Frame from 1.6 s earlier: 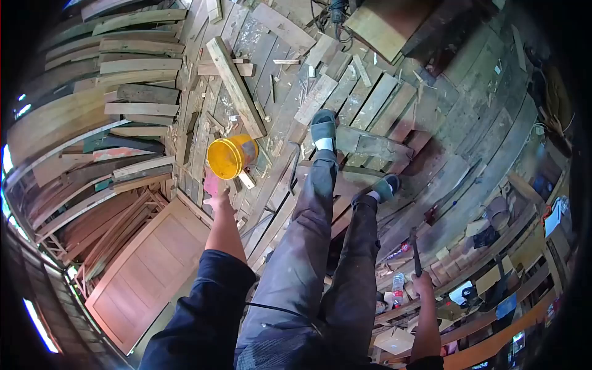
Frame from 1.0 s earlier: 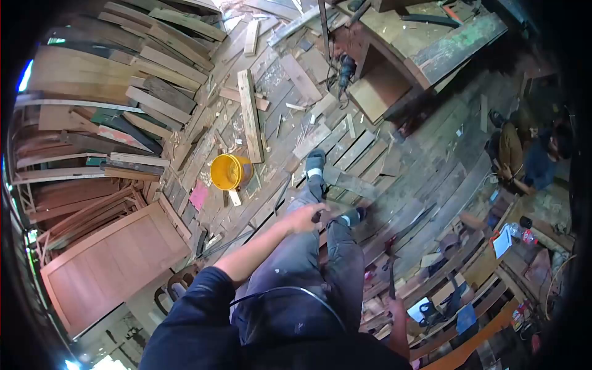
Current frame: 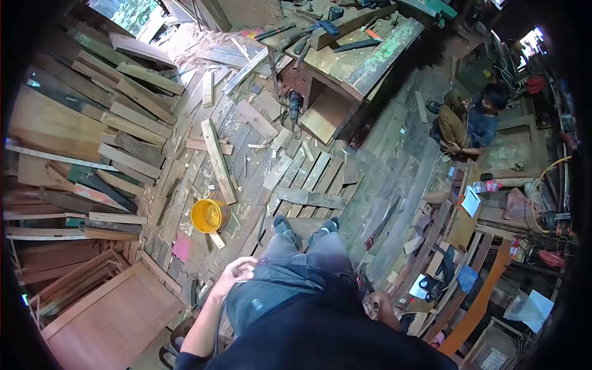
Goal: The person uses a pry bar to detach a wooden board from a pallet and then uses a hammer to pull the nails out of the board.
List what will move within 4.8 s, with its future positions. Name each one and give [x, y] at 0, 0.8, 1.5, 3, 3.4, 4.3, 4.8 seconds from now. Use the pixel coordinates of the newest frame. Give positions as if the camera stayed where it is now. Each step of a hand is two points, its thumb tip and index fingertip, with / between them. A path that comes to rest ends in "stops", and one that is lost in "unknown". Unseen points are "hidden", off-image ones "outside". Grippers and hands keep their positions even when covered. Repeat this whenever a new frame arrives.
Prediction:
claw hammer with black handle: [367, 294] [346, 276] [351, 259] [347, 204] [342, 201] stops
left hand: [254, 275]/[256, 260] [220, 259]/[220, 248] [242, 227]/[246, 220] [279, 230]/[282, 225] unknown
right hand: [361, 297]/[361, 301] [337, 290]/[341, 293] [350, 266]/[353, 270] [349, 211]/[351, 210] [345, 207]/[348, 203] stops

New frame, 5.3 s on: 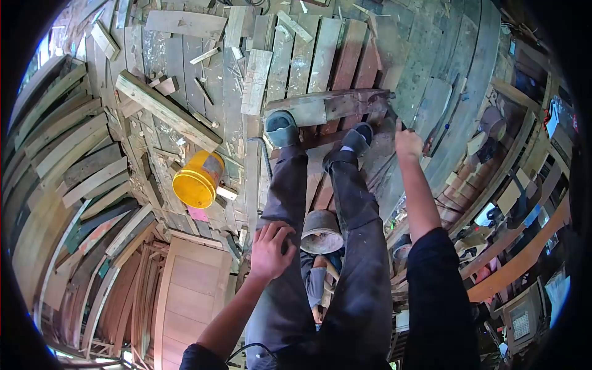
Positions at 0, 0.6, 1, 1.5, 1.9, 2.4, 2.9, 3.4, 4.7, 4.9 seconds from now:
claw hammer with black handle: [394, 116] [396, 109] [398, 110] [400, 113] [401, 110] [401, 112] [380, 118] [386, 128] [389, 132] [391, 114]
right hand: [402, 135]/[400, 118] [406, 122]/[405, 114] [411, 123]/[414, 116] [419, 123]/[420, 121] [425, 117]/[425, 119] [424, 120]/[423, 121] [386, 134]/[387, 136] [398, 142]/[401, 142] [394, 150]/[396, 149] [399, 141]/[401, 137]

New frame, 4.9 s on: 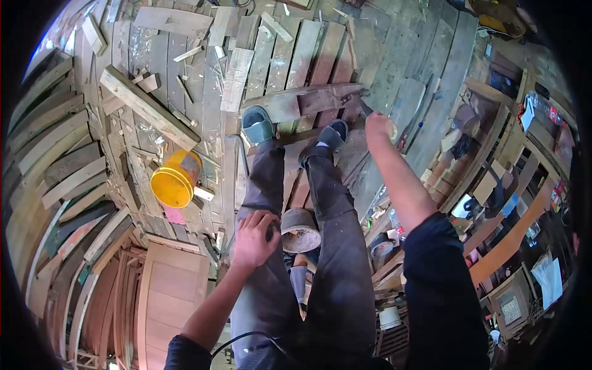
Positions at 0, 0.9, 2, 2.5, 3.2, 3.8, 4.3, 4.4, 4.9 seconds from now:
claw hammer with black handle: [365, 108] [348, 144] [366, 174] [333, 169] [376, 156] [391, 180] [375, 184] [370, 178] [370, 170]
left hand: [273, 229]/[274, 220] [279, 228]/[279, 220] [311, 137]/[310, 136] [245, 171]/[238, 171] [235, 172]/[218, 159] [274, 134]/[275, 115] [278, 100]/[277, 84] [283, 101]/[278, 81] [322, 99]/[314, 80]
right hand: [374, 133]/[375, 129] [353, 170]/[354, 171] [388, 215]/[395, 203] [353, 202]/[361, 190] [386, 184]/[392, 178] [389, 201]/[395, 198] [373, 206]/[380, 202] [368, 204]/[375, 200] [367, 195]/[374, 192]

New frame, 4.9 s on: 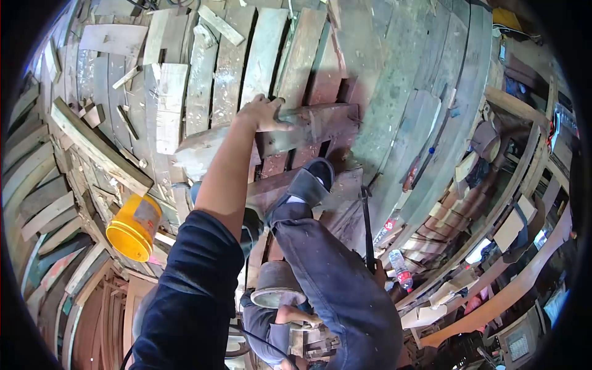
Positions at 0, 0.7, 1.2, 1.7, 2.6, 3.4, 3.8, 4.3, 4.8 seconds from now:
claw hammer with black handle: [367, 228] [367, 228] [367, 228] [366, 229] [355, 202] [357, 196] [349, 186] [344, 185] [364, 193]
weathered wooden board with nails: [268, 135] [272, 141] [259, 112] [265, 112] [285, 115] [283, 120] [290, 126] [285, 136] [285, 127]
left hand: [292, 130]/[281, 99] [282, 154]/[285, 110] [267, 128]/[251, 84] [262, 135]/[265, 98] [281, 153]/[271, 99] [271, 148]/[283, 90] [283, 157]/[284, 103] [270, 136]/[285, 87] [279, 158]/[290, 110]
right hand: [362, 265]/[372, 260] [358, 263]/[366, 260] [359, 259]/[367, 257] [359, 259]/[366, 257] [347, 233]/[349, 233] [333, 221]/[333, 220] [330, 221]/[331, 220] [326, 208]/[328, 206] [356, 209]/[345, 204]

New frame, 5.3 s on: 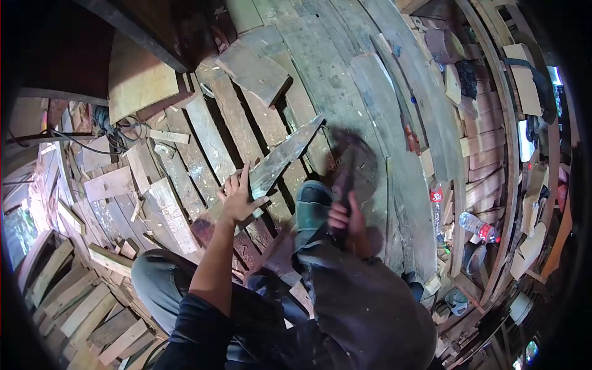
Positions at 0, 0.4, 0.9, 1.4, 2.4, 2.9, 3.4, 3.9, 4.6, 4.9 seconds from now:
claw hammer with black handle: [345, 178] [376, 179] [387, 182] [358, 171] [329, 152] [353, 171] [356, 167] [336, 166] [352, 173] [316, 156]
weathered wooden board with nails: [261, 178] [260, 176] [256, 173] [252, 170] [243, 171] [249, 177] [254, 173] [246, 171] [254, 174] [253, 174]
right hand: [355, 192]/[340, 188] [371, 187]/[359, 185] [390, 187]/[379, 180] [365, 176]/[351, 179] [340, 159]/[325, 158] [361, 180]/[347, 179] [363, 181]/[349, 176] [344, 174]/[331, 172] [358, 179]/[353, 183] [327, 165]/[321, 170]

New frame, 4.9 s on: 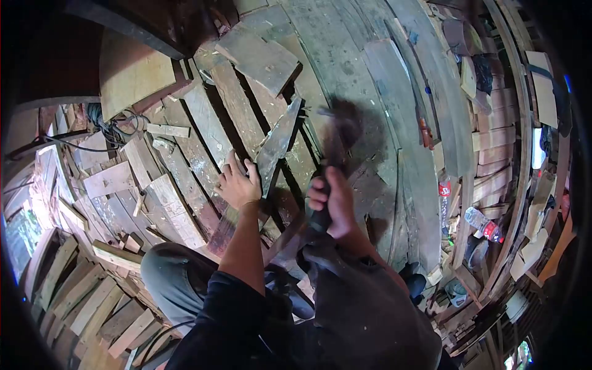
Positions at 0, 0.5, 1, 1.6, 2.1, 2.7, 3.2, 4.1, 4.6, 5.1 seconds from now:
claw hammer with black handle: [330, 157] [321, 154] [320, 148] [336, 141] [338, 146] [318, 149] [350, 152] [380, 159] stops
left hand: [246, 161]/[230, 151] [246, 162]/[231, 152] [245, 161]/[230, 153] [243, 162]/[229, 153] [242, 162]/[229, 152] [243, 161]/[228, 152] [244, 160]/[225, 151] [267, 156]/[253, 137] [287, 106]/[286, 92] [290, 107]/[285, 93]
right hand: [342, 168]/[335, 172] [327, 166]/[325, 171] [324, 162]/[320, 163] [334, 159]/[330, 160] [333, 157]/[330, 159] [316, 160]/[314, 164] [352, 158]/[348, 160] [374, 169]/[372, 170] stops

